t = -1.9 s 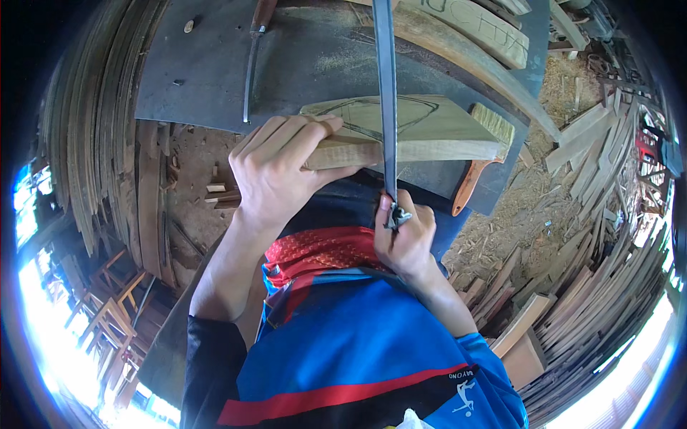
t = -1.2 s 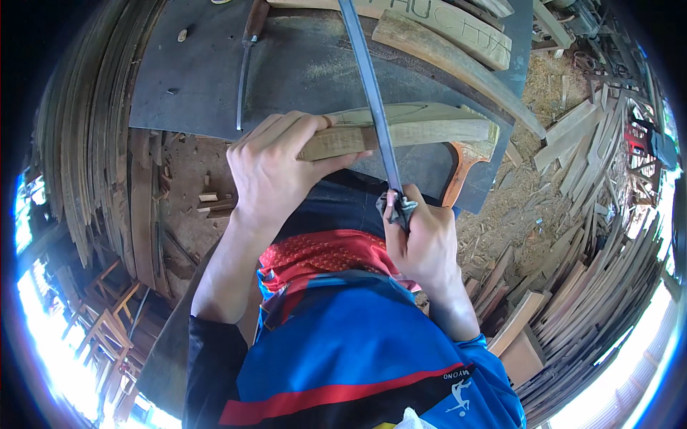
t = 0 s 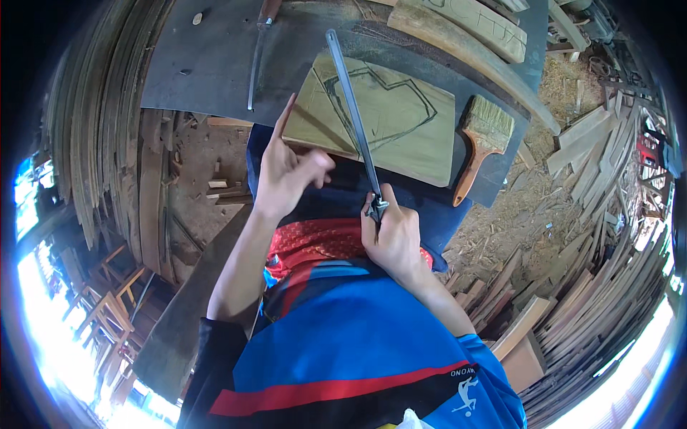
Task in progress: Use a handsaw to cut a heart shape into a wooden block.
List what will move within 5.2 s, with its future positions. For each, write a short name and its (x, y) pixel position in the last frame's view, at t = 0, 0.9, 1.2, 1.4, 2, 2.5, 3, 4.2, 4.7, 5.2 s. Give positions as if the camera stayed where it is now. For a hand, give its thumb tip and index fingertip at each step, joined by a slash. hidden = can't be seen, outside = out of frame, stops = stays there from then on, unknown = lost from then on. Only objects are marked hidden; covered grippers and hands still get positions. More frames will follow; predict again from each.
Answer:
wooden block with heart outline: (374, 116) (375, 98) (368, 93) (374, 95) (381, 108) (384, 113) (374, 73) (396, 45) (404, 43) (407, 52)
narrow handsaw with cloth-wrapped handle: (363, 145) (358, 125) (350, 139) (348, 120) (360, 133) (368, 141) (364, 112) (384, 60) (386, 54) (386, 51)
left hand: (332, 149)/(304, 103) (305, 87)/(315, 90) (294, 81)/(299, 78) (298, 80)/(302, 75) (307, 95)/(312, 85) (310, 97)/(317, 88) (308, 63)/(306, 59) (310, 2)/(333, 15) outside/(333, 1) outside/(336, 15)
right hand: (364, 209)/(373, 202) (351, 178)/(366, 169) (355, 191)/(360, 189) (347, 171)/(354, 170) (356, 181)/(360, 179) (364, 189)/(368, 190) (357, 155)/(358, 159) (366, 103)/(380, 111) (364, 94)/(369, 114) (364, 83)/(357, 111)

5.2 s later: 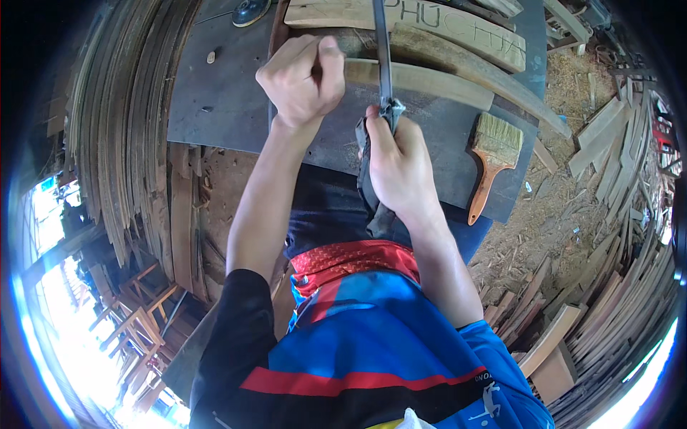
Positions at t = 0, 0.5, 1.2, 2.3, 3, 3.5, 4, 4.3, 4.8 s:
wooden block with heart outline: (406, 82) (397, 87) (399, 86) (393, 57) (378, 66) (395, 70) (391, 93) (379, 122) (380, 126)
narrow handsaw with cloth-wrapped handle: (385, 84) (373, 95) (374, 91) (379, 65) (381, 116) (377, 70) (458, 108) (447, 138) (450, 149)
left hand: (323, 38)/(335, 52) (323, 55)/(330, 67) (326, 52)/(328, 65) (348, 78)/(324, 57) (335, 67)/(313, 50) (347, 80)/(323, 61) (335, 114)/(330, 87) (332, 161)/(330, 126) (335, 167)/(327, 129)
right hand: (369, 118)/(366, 145) (362, 136)/(371, 158) (357, 133)/(360, 155) (368, 105)/(367, 125) (379, 160)/(380, 177) (365, 101)/(367, 127) (447, 150)/(436, 168) (429, 191)/(426, 209) (437, 205)/(437, 218)

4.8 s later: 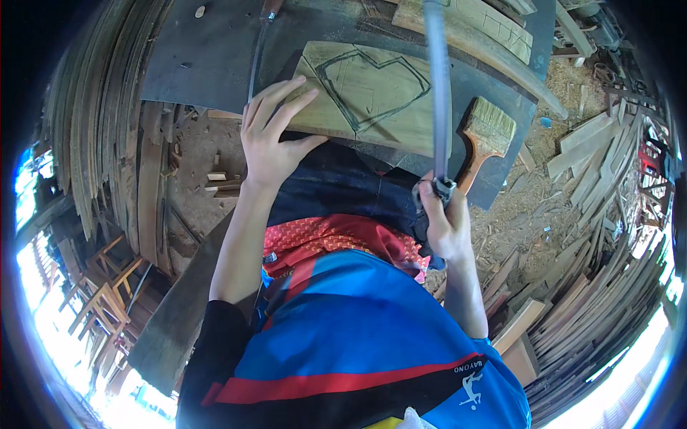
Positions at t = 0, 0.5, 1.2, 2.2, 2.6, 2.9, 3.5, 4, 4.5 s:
wooden block with heart outline: (370, 97) (374, 79) (385, 67) (397, 32) (404, 30) (409, 29) (414, 38) (418, 38) (415, 46)
narrow handsaw with cloth-wrapped handle: (442, 129) (376, 94) (377, 75) (398, 30) (401, 18) (411, 24) (423, 51) (412, 34) (424, 89)
left hand: (316, 135)/(314, 92) (321, 100)/(313, 61) (342, 86)/(309, 51) outside/(312, 12) outside/(316, 7) outside/(323, 6) outside/(327, 6) outside/(320, 6) outside/(311, 13)
right hand: (422, 184)/(420, 198) (382, 158)/(392, 160) (372, 140)/(389, 136) (384, 69)/(405, 75) (386, 53)/(408, 62) (397, 58)/(419, 64) (401, 91)/(423, 102) (390, 64)/(416, 69) (403, 125)/(424, 133)

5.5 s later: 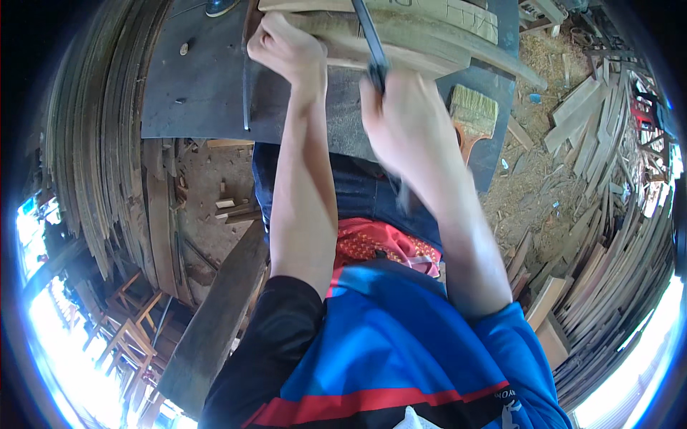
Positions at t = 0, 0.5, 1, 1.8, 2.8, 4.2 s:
wooden block with heart outline: (386, 45) (385, 46) (383, 46) (381, 42) (330, 73) (363, 64)
narrow handsaw with cloth-wrapped handle: (378, 60) (392, 87) (371, 57) (400, 74) (469, 118) (454, 71)
left hand: (272, 17)/(283, 36) (271, 11)/(270, 19) (276, 15)/(281, 16) outside/(287, 13) (240, 75)/(256, 85) (334, 78)/(305, 46)
right hand: (367, 91)/(388, 113) (376, 108)/(393, 123) (362, 92)/(382, 106) (378, 96)/(397, 112) (470, 181)/(473, 183) (440, 102)/(436, 119)

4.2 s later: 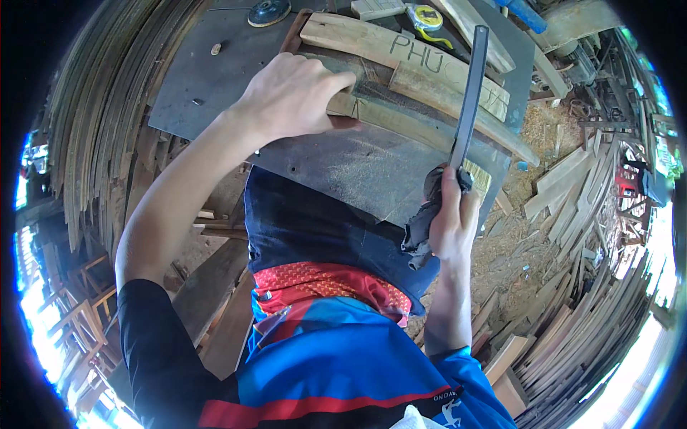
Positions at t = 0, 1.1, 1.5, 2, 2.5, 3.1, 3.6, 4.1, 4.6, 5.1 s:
wooden block with heart outline: (381, 120) (384, 94) (392, 97) (381, 89) (374, 96) (381, 89) (376, 86) (373, 88) (382, 79) (378, 87)
narrow handsaw with cloth-wrapped handle: (460, 145) (379, 84) (389, 86) (404, 105) (395, 136) (373, 85) (375, 111) (376, 129) (372, 93) (382, 83)
left hand: (352, 127)/(333, 89) (364, 105)/(326, 72) (373, 111)/(340, 81) (373, 105)/(337, 74) (365, 113)/(322, 85) (356, 101)/(329, 66) (369, 90)/(345, 59) (346, 83)/(320, 59) (356, 97)/(316, 65) (368, 103)/(327, 73)
right hand: (443, 171)/(435, 185) (370, 125)/(390, 129) (382, 119)/(399, 125) (405, 144)/(420, 152) (391, 166)/(406, 172) (365, 116)/(379, 122) (370, 143)/(387, 149) (363, 159)/(384, 160) (362, 122)/(382, 125) (373, 119)/(388, 124)

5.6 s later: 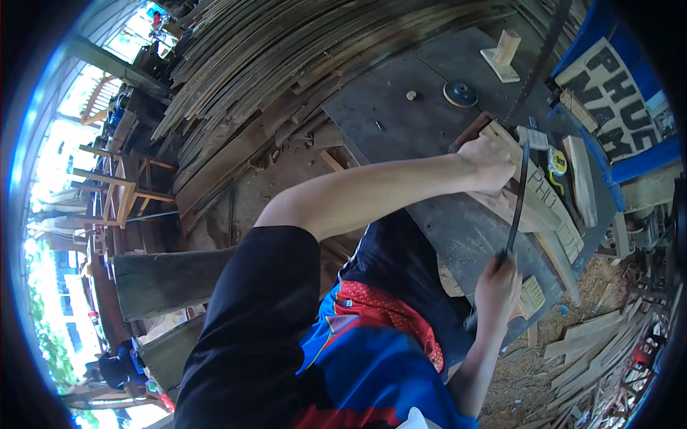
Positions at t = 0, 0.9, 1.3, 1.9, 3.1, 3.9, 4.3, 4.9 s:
wooden block with heart outline: (515, 202) (502, 202) (504, 201) (492, 223) (486, 225) (491, 220) (497, 217) (510, 200)
narrow handsaw with cloth-wrapped handle: (514, 231) (503, 245) (497, 245) (499, 276) (472, 232) (473, 235) (486, 227) (507, 206)
left hand: (500, 206)/(488, 175) (496, 209)/(479, 175) (495, 207)/(478, 170) (473, 220)/(477, 197) (458, 219)/(471, 196) (473, 216)/(473, 183) (477, 214)/(480, 176) (496, 202)/(487, 160)
right hand: (497, 251)/(503, 257) (490, 251)/(500, 255) (478, 265)/(489, 271) (469, 311)/(479, 308) (456, 264)/(466, 262) (449, 269)/(465, 263) (464, 254)/(475, 250) (488, 224)/(497, 233)

